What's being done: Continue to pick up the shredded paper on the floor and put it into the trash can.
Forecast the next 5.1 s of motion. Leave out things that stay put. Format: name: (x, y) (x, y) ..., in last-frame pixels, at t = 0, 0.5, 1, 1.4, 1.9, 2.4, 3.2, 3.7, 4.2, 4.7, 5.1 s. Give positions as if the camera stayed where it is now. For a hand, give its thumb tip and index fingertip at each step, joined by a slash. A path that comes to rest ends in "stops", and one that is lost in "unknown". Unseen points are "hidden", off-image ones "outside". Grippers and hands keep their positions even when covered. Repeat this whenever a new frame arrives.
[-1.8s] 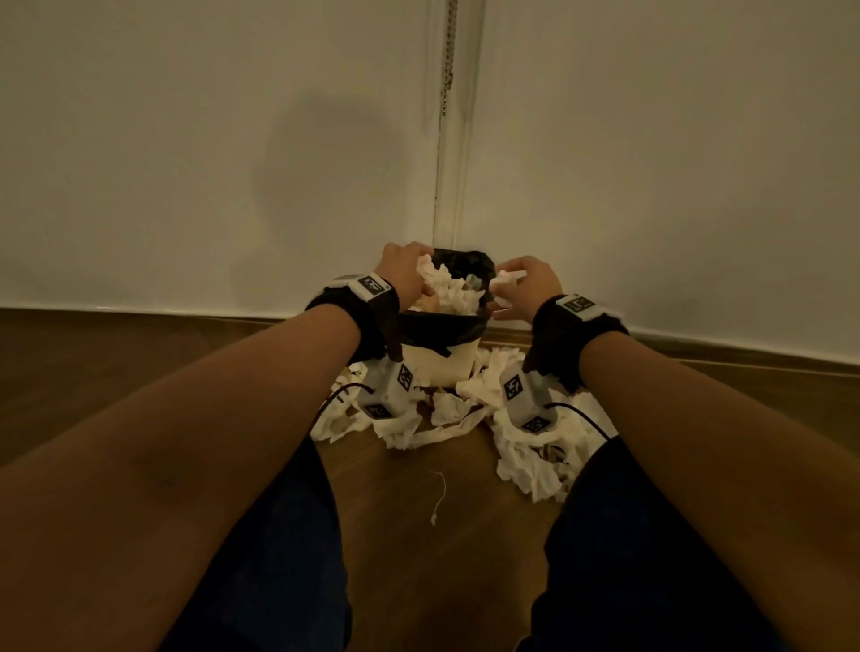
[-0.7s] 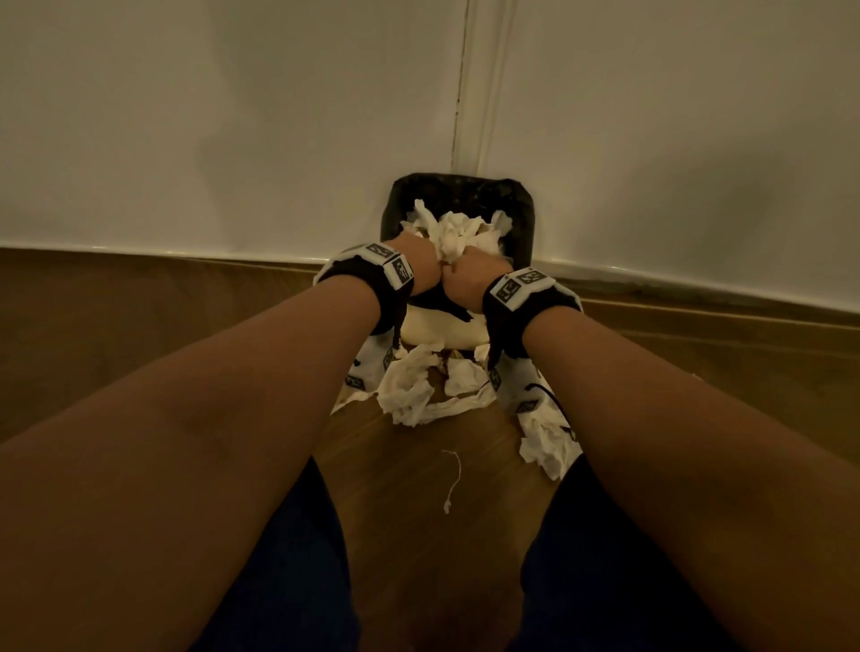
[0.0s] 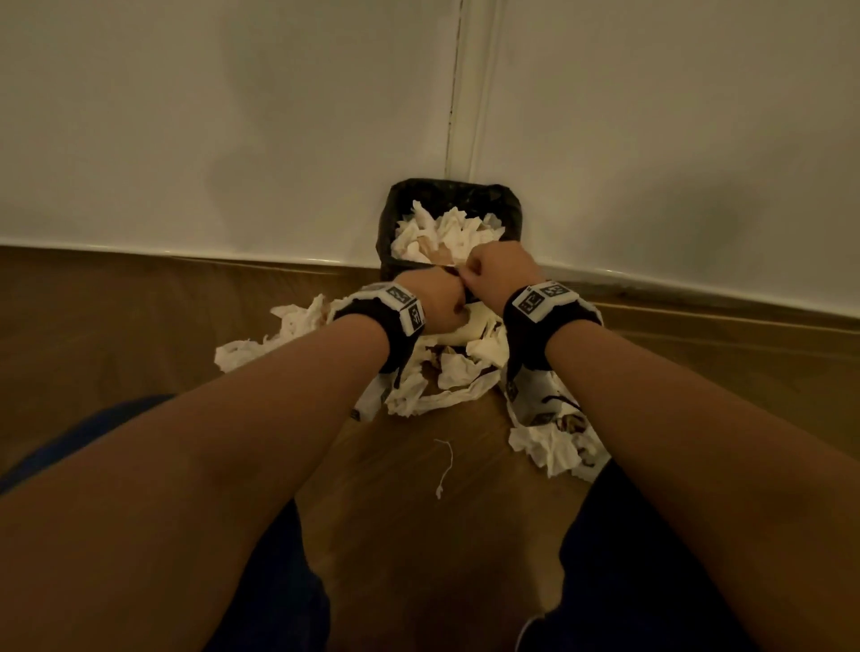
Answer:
thin white string: (446, 468) (446, 468) (451, 475) (441, 478) (432, 481) (433, 486) (447, 427) hidden hidden hidden hidden
twisted white paper strip: (460, 394) (460, 394) (460, 394) (432, 398) (442, 406) (479, 377) (492, 356) (545, 208) (517, 188) (466, 216) hidden
left hand: (466, 308)/(448, 311) (441, 453)/(450, 410) (442, 485)/(454, 456) (433, 465)/(446, 454) (430, 465)/(434, 460) (433, 473)/(435, 447) (445, 424)/(442, 409) (450, 219)/(438, 225) (433, 217)/(433, 218) (443, 239)/(422, 262) (435, 254)/(423, 255)
right hand: (459, 262)/(475, 280) (476, 380)/(472, 366) (464, 416)/(449, 370) (451, 412)/(448, 365) (461, 413)/(467, 415) (477, 388)/(483, 389) (489, 371)/(494, 347) (535, 201)/(532, 190) (491, 207)/(489, 198) (472, 224)/(484, 219) (454, 251)/(465, 234)

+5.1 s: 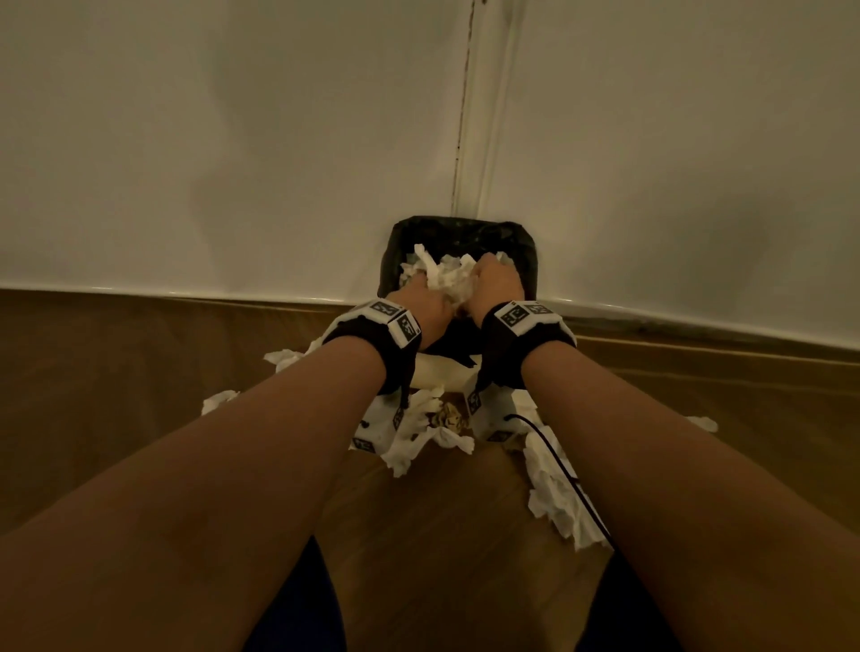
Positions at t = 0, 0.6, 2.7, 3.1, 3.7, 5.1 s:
crumpled brown paper wad: (451, 417) (451, 417) (458, 425) (437, 424) (476, 347) (519, 261)
crumpled white tissue: (410, 437) (410, 437) (368, 440) (380, 408) (405, 341) (470, 225)
left hand: (445, 301)/(430, 300) (450, 292)/(450, 284) (360, 443)/(330, 450) unknown
right hand: (464, 295)/(476, 275) (448, 276)/(458, 271) (454, 457)/(454, 442) (431, 439)/(443, 444) (465, 359)/(466, 320) (528, 268)/(519, 266)

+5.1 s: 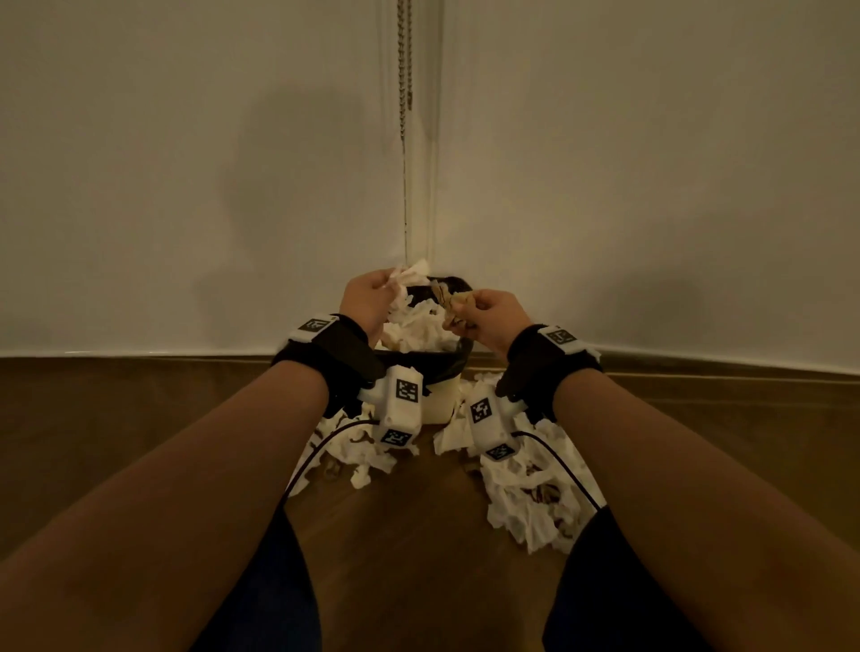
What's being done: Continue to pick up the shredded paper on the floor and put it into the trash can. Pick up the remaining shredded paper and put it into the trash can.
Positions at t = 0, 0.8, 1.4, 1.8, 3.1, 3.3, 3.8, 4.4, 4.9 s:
crumpled brown paper wad: (450, 304) (420, 342) hidden hidden hidden hidden hidden hidden hidden
crumpled white tissue: (407, 280) (403, 328) hidden hidden hidden hidden hidden hidden hidden
small white paper wad: hidden hidden hidden hidden (249, 523) (249, 523) (249, 523) (238, 538) (223, 531)
small brown and white scrap: hidden hidden hidden hidden (312, 472) (312, 472) (326, 488) (344, 507) (347, 468)
left hand: (396, 290)/(403, 276) (400, 332)/(401, 330) (405, 346)/(406, 354) (374, 332)/(386, 331) (261, 538)/(235, 478) (262, 537)/(244, 481) (235, 522)/(230, 503) (230, 537)/(221, 524) (219, 525)/(219, 519)
right hand: (457, 309)/(453, 308) (428, 324)/(427, 326) (416, 353)/(420, 344) (424, 322)/(427, 337) (339, 505)/(311, 476) (343, 509)/(316, 484) (345, 495)/(336, 483) (353, 508)/(345, 494) (345, 478)/(343, 458)

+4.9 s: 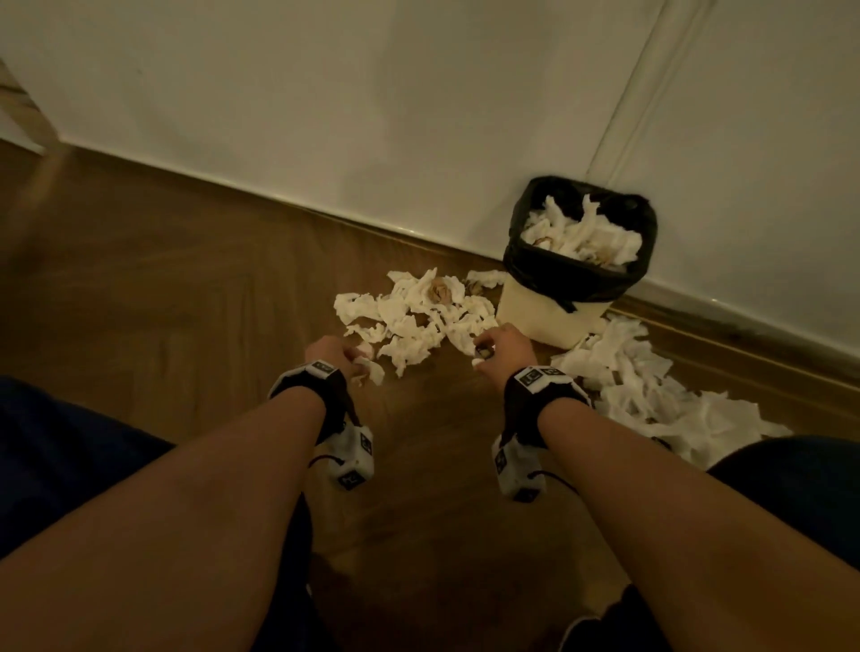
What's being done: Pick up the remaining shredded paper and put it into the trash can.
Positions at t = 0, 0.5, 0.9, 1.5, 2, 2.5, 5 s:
small white paper wad: (370, 367) (531, 231) (635, 192) (589, 228) hidden hidden hidden
small brown and white scrap: (482, 352) (608, 243) (705, 239) (642, 240) hidden hidden hidden
ragged white paper clump: (470, 324) (470, 324) (470, 324) (470, 324) (470, 324) (470, 324) (494, 326)
left hand: (362, 363)/(361, 359) (521, 223)/(524, 225) (624, 197)/(617, 189) (579, 226)/(577, 221) (558, 257)/(557, 259) (534, 224)/(528, 225) (484, 333)/(472, 320)
right hand: (475, 362)/(475, 344) (585, 246)/(600, 231) (684, 232)/(705, 233) (630, 240)/(630, 236) (572, 264)/(569, 260) (552, 238)/(549, 240) (576, 338)/(565, 344)

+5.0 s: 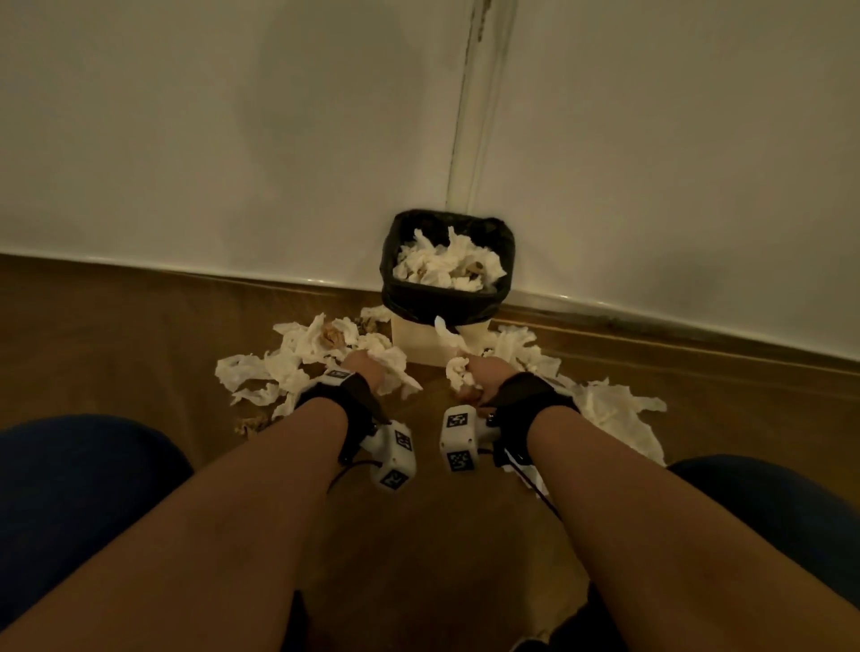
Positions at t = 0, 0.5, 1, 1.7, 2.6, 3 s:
ragged white paper clump: (387, 363) (448, 223) (444, 225) (446, 248) hidden hidden
torn white paper piece: (454, 355) (522, 232) (498, 240) hidden hidden hidden
left hand: (373, 374)/(362, 362) (434, 226)/(430, 234) (431, 215)/(422, 217) (434, 245)/(436, 242) (358, 329)/(364, 322) (270, 399)/(267, 380)
right hand: (457, 363)/(451, 371) (530, 231)/(524, 254) (489, 251)/(489, 254) (461, 217)/(464, 233) (445, 311)/(446, 323) (392, 411)/(393, 390)

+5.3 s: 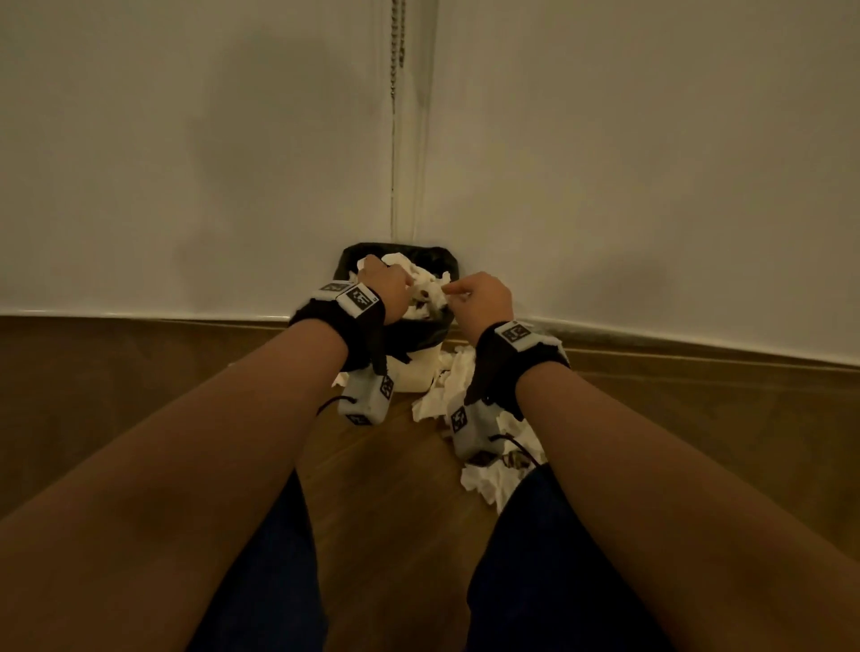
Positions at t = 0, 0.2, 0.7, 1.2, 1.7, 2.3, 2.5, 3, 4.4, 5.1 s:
long white paper strip: (220, 438) (220, 438) (220, 438) (220, 438) (220, 438) (220, 438) (220, 438) (247, 425) (186, 442) (315, 391)
left hand: (398, 288)/(402, 279) (389, 284)/(400, 275) (393, 307)/(397, 305) (395, 313)/(392, 314) (353, 291)/(356, 298) (210, 380)/(215, 388) (202, 436)/(212, 432) (258, 466)/(264, 423) (135, 471)/(154, 455) (196, 392)/(212, 405)
right hand: (455, 290)/(444, 288) (443, 299)/(440, 301) (404, 329)/(406, 318) (401, 336)/(407, 316) (402, 301)/(408, 318) (319, 377)/(327, 390) (300, 401)/(303, 414) (307, 421)/(311, 430) (297, 406)/(288, 419) (344, 331)/(337, 351)

